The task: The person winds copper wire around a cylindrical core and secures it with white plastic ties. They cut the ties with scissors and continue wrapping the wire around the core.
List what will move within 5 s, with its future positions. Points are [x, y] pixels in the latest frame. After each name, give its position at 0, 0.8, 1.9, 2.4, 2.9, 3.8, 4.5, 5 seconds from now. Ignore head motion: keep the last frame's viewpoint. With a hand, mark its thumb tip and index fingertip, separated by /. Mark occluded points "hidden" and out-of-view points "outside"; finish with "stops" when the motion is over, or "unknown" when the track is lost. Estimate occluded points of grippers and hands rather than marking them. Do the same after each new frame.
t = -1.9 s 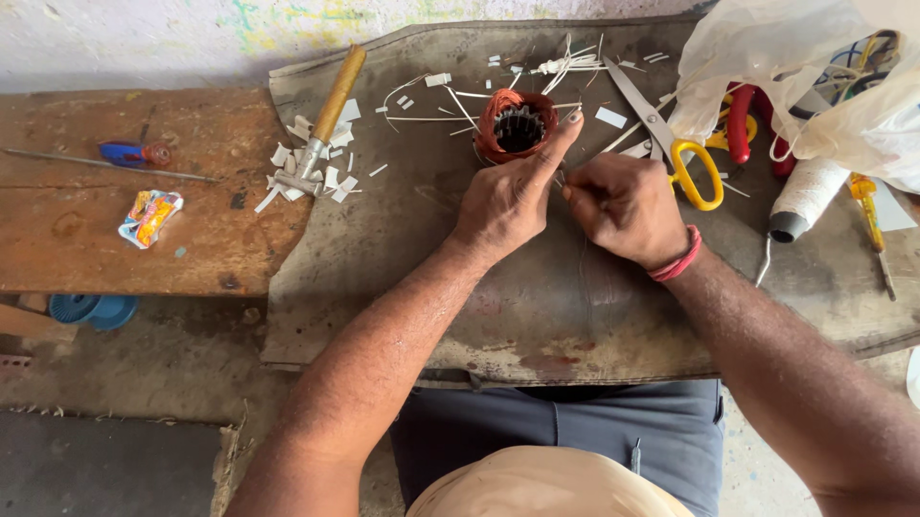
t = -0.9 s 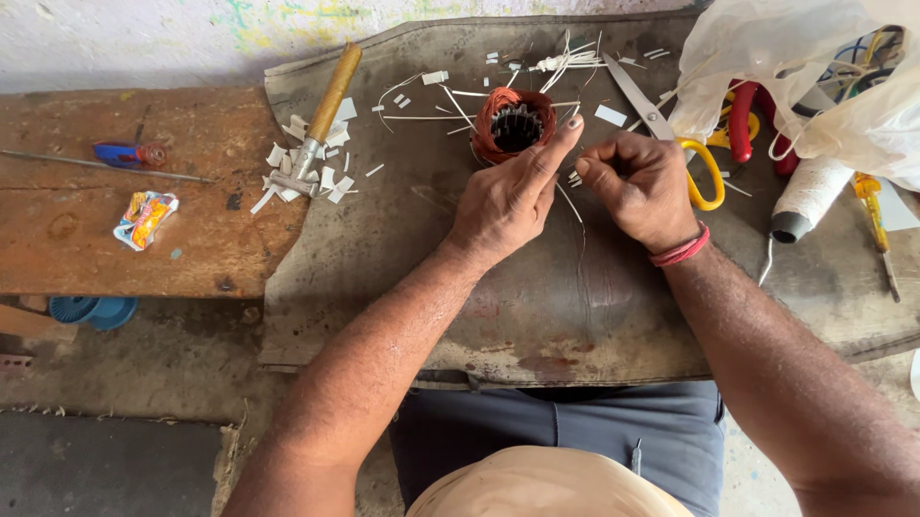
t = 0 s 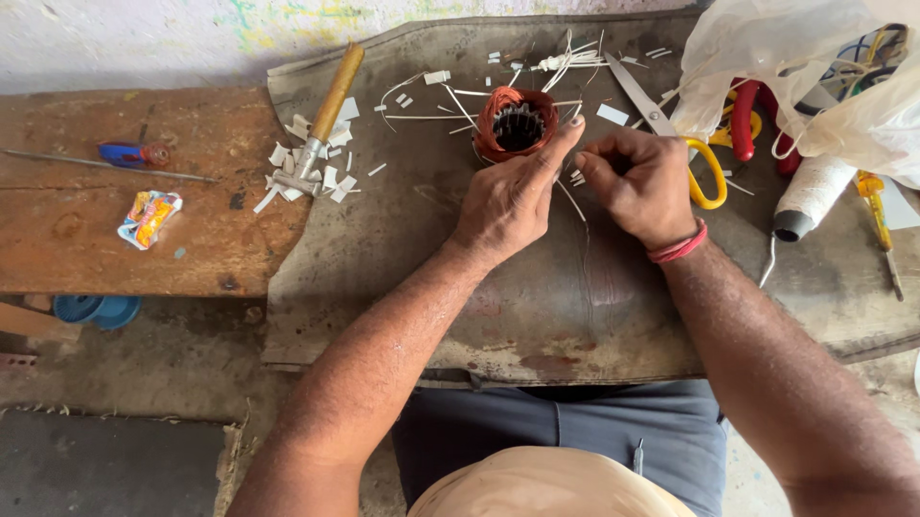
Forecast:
right hand: [578, 169]/[583, 169] [582, 164]/[590, 163] [582, 169]/[583, 169] [588, 167]/[591, 168] [575, 190]/[576, 189] [574, 189]/[578, 187] [576, 173]/[581, 175] [581, 185]/[583, 187]

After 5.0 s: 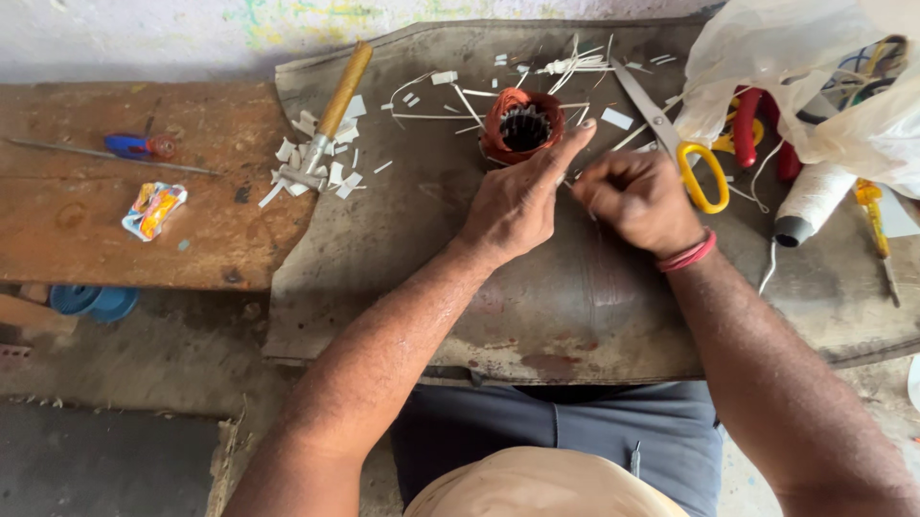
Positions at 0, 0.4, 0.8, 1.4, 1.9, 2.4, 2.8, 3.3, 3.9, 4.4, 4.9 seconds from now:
yellow-handled scissors: [671, 138] [671, 138] [671, 138] [671, 138] [671, 138] [671, 138] [671, 138] [671, 138] [671, 138] [668, 134] [661, 261]
left hand: [553, 174]/[579, 122] [523, 184]/[541, 117] [546, 183]/[571, 122] [551, 173]/[568, 120] [548, 172]/[569, 120] [549, 176]/[574, 120] [548, 175]/[571, 124] [546, 176]/[573, 122] [550, 176]/[574, 123] [563, 178]/[580, 144] [566, 179]/[575, 129]
right hand: [583, 190]/[585, 191] [570, 201]/[584, 152] [569, 182]/[574, 172] [605, 161]/[618, 129] [574, 176]/[577, 169] [575, 161]/[585, 156] [587, 173]/[606, 134] [577, 172]/[584, 160] [578, 159]/[584, 149] [653, 187]/[681, 155] [698, 316]/[667, 240]

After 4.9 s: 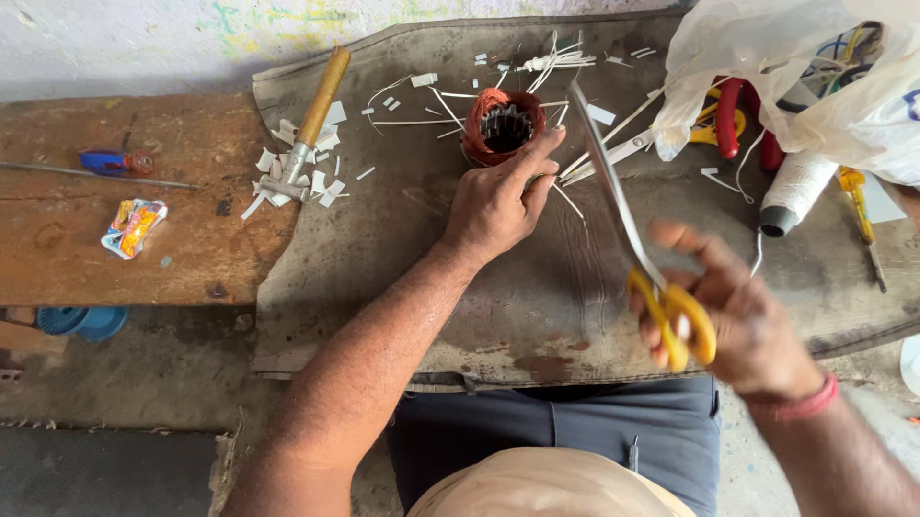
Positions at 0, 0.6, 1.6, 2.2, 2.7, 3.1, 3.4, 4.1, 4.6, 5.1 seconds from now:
yellow-handled scissors: [640, 258] [616, 312] [619, 309] [639, 131] stops
white-sleeved lead wire: [558, 125] [563, 121] [563, 118] [550, 130] [550, 132] [550, 133] [551, 134] [547, 135] stops
left hand: [551, 175]/[556, 125] [548, 178]/[561, 121] [542, 177]/[558, 116] [535, 174]/[530, 171] [526, 184]/[530, 171] [523, 184]/[530, 164] [526, 180]/[531, 159] [529, 173]/[530, 160] [533, 166]/[530, 161] [524, 163]/[524, 158]
right hand: [685, 310]/[654, 234] [655, 371]/[611, 311] [635, 360]/[617, 307] [644, 172]/[652, 162] [550, 180]/[548, 167] [559, 179]/[562, 175] [582, 157]/[586, 144] [548, 171]/[557, 145] [534, 164]/[549, 143] [541, 161]/[543, 151]

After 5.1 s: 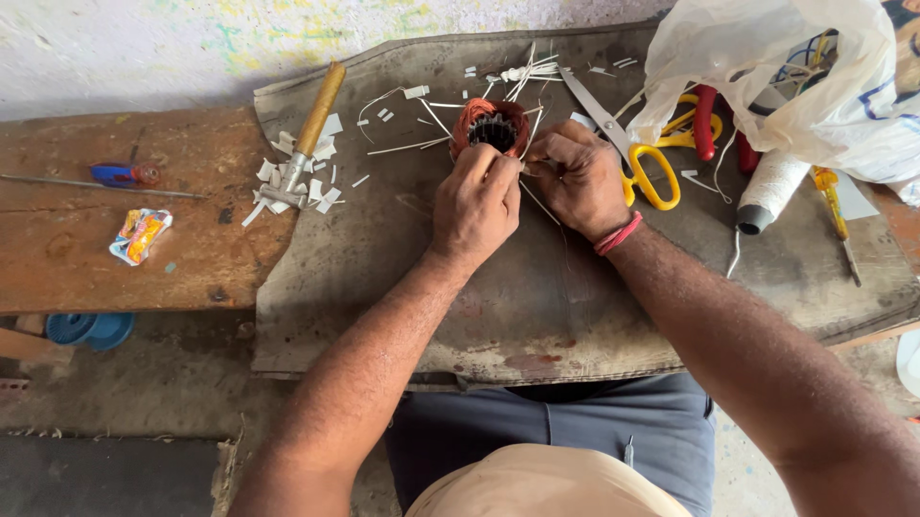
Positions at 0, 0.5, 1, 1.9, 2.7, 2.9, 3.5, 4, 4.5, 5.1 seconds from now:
left hand: [514, 170]/[515, 165] [546, 180]/[513, 165] [516, 179]/[512, 173] [516, 174]/[508, 176] [513, 186]/[504, 172] [505, 190]/[498, 174] [499, 179]/[501, 172] [493, 172]/[499, 160] [483, 172]/[495, 146] [483, 185]/[508, 135]
right hand: [531, 168]/[532, 158] [530, 166]/[538, 157] [535, 169]/[530, 146] [545, 169]/[535, 144] [539, 166]/[533, 153] [538, 168]/[533, 152] [525, 184]/[535, 168] [520, 187]/[519, 172] [517, 189]/[512, 174] [510, 197]/[500, 169]

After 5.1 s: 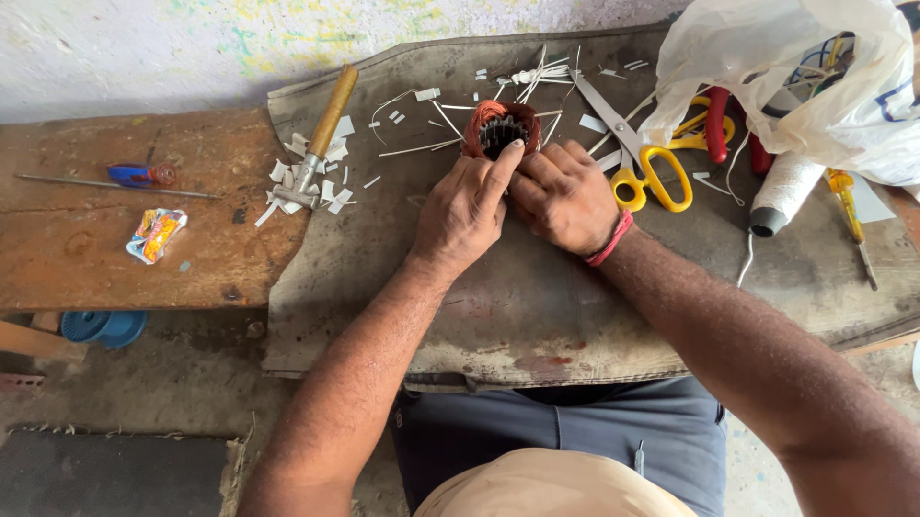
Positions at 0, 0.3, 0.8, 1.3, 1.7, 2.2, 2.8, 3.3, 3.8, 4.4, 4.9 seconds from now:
white-sleeved lead wire: [543, 144] [534, 151] [532, 159] [531, 166] stops
left hand: [492, 188]/[517, 139] [498, 186]/[509, 149] [511, 185]/[502, 184] [521, 185]/[511, 182] [515, 185]/[510, 179] [517, 194]/[508, 185] [521, 188]/[505, 192] [515, 190]/[508, 180] [501, 187]/[499, 183] [496, 190]/[488, 187] [507, 189]/[500, 186]
right hand: [518, 201]/[508, 173] [543, 177]/[546, 163] [552, 174]/[543, 168] [545, 163]/[543, 165] [546, 169]/[544, 168] [539, 165]/[547, 168] [541, 163]/[547, 166] [541, 166]/[545, 168] [537, 172]/[542, 166] [541, 172]/[542, 167] [541, 178]/[539, 175]

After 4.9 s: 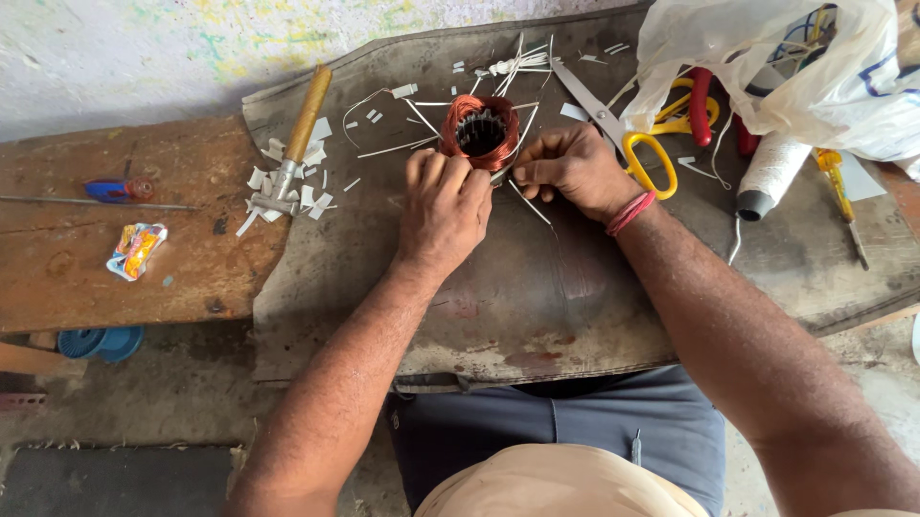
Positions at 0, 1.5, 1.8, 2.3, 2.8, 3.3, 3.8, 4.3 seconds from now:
left hand: [487, 187]/[478, 183] [488, 179]/[479, 179] [477, 181]/[468, 178] [474, 177]/[467, 181] [470, 174]/[469, 172] [485, 173]/[484, 151] [485, 170]/[481, 172] [488, 170]/[493, 156]
right hand: [521, 174]/[519, 170] [530, 141]/[537, 133] [522, 154]/[532, 137] [515, 165]/[522, 158] [504, 166]/[517, 160] [526, 140]/[533, 135] [526, 157]/[521, 131] [515, 158]/[527, 145]

